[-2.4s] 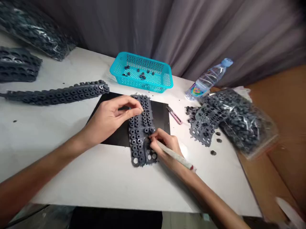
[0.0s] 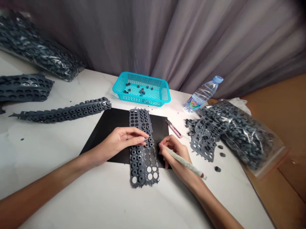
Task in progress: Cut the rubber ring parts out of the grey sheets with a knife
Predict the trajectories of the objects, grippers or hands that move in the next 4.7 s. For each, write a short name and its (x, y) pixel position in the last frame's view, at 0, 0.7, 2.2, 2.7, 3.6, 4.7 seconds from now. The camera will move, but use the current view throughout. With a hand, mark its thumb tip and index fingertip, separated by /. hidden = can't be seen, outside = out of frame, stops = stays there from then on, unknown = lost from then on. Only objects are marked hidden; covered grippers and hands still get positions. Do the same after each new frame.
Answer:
left hand: (146, 139)/(148, 138) (146, 112)/(150, 112) (151, 147)/(153, 144) (151, 146)/(152, 144) (147, 143)/(153, 145) (151, 147)/(156, 144)
right hand: (160, 144)/(162, 147) (161, 148)/(159, 151) (159, 146)/(160, 149) (159, 146)/(159, 149) (159, 151)/(158, 155) (160, 149)/(159, 151)

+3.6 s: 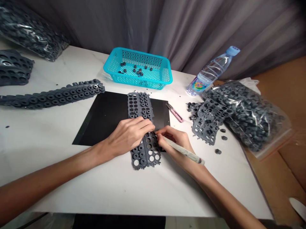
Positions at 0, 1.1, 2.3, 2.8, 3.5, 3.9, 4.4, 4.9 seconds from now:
white craft knife: (179, 148) (181, 146) (192, 143) (182, 140) (181, 140) (181, 141) (177, 147) (178, 148)
left hand: (146, 128)/(153, 130) (150, 132)/(155, 129) (151, 131)/(154, 128) (151, 130)/(154, 127) (151, 130)/(154, 127) (151, 131)/(154, 128) (149, 129)/(151, 130) (152, 127)/(152, 128)
right hand: (158, 136)/(158, 139) (159, 133)/(158, 136) (166, 129)/(167, 129) (159, 132)/(159, 133) (158, 131)/(159, 134) (159, 132)/(159, 134) (157, 134)/(159, 139) (158, 135)/(158, 139)

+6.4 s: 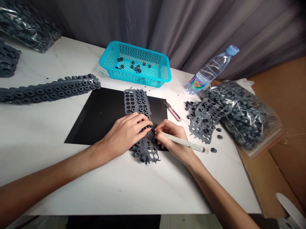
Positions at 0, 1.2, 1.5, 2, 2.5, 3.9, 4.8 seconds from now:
white craft knife: (179, 141) (187, 137) (187, 138) (183, 137) (180, 138) (178, 139) (178, 140)
small dark rubber ring: hidden (148, 119) (150, 126) (152, 130) (142, 87) hidden hidden
left hand: (149, 128)/(151, 125) (147, 119)/(150, 116) (149, 125)/(155, 123) (152, 128)/(160, 127) (140, 86)/(145, 85) (132, 67)/(138, 56) (144, 129)/(149, 127)
right hand: (158, 133)/(158, 134) (162, 124)/(163, 127) (162, 123)/(162, 126) (160, 125)/(161, 127) (158, 125)/(159, 128) (156, 127)/(155, 127) (156, 131)/(154, 130)

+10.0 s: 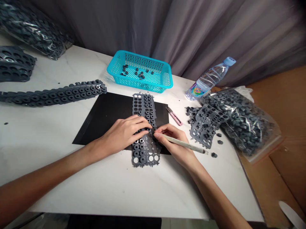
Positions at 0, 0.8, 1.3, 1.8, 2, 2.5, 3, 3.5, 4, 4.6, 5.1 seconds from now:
white craft knife: (180, 142) (178, 142) (177, 142) (177, 143) (177, 143) (177, 143) (177, 143) (174, 146) (183, 142) (187, 140) (185, 139)
small dark rubber ring: hidden hidden hidden hidden hidden hidden hidden hidden (143, 117) (150, 131) (150, 133)
left hand: (148, 131)/(151, 128) (147, 131)/(151, 129) (148, 131)/(151, 129) (147, 132)/(152, 129) (147, 132)/(152, 129) (147, 131)/(152, 129) (148, 132)/(151, 129) (145, 129)/(150, 132) (145, 115)/(145, 115) (151, 128)/(157, 129) (151, 130)/(160, 130)
right hand: (155, 133)/(157, 135) (157, 132)/(156, 133) (156, 132)/(155, 133) (156, 133)/(155, 135) (157, 133)/(156, 134) (156, 132)/(156, 135) (156, 133)/(155, 135) (155, 135)/(157, 139) (161, 130)/(161, 132) (165, 129)/(164, 130) (165, 129)/(163, 130)

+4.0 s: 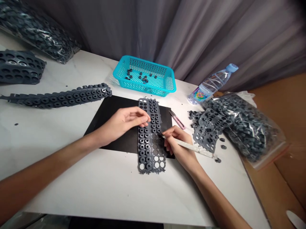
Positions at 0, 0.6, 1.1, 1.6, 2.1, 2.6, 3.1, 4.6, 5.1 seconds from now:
white craft knife: (187, 146) (191, 144) (190, 144) (183, 144) (167, 146) stops
pink thread snips: (177, 120) (177, 120) (177, 120) (177, 120) (176, 118) (181, 121) (175, 127) (166, 137) (166, 137)
small dark rubber ring: (148, 120) (155, 135) (155, 137) (157, 135) (159, 135) (160, 137) (158, 134) (155, 134) (155, 135)
left hand: (150, 118)/(149, 119) (156, 132)/(161, 133) (156, 134)/(164, 133) (158, 136)/(162, 131) (159, 138)/(162, 132) (160, 144)/(158, 134) (159, 140)/(155, 132) (158, 137)/(156, 129) (158, 138)/(156, 129)
right hand: (165, 134)/(165, 135) (169, 132)/(168, 134) (168, 132)/(167, 134) (169, 129)/(167, 126) (175, 125)/(173, 119) (184, 121)/(181, 123) (175, 126)/(169, 130) (165, 139)/(157, 133) (166, 138)/(157, 133)

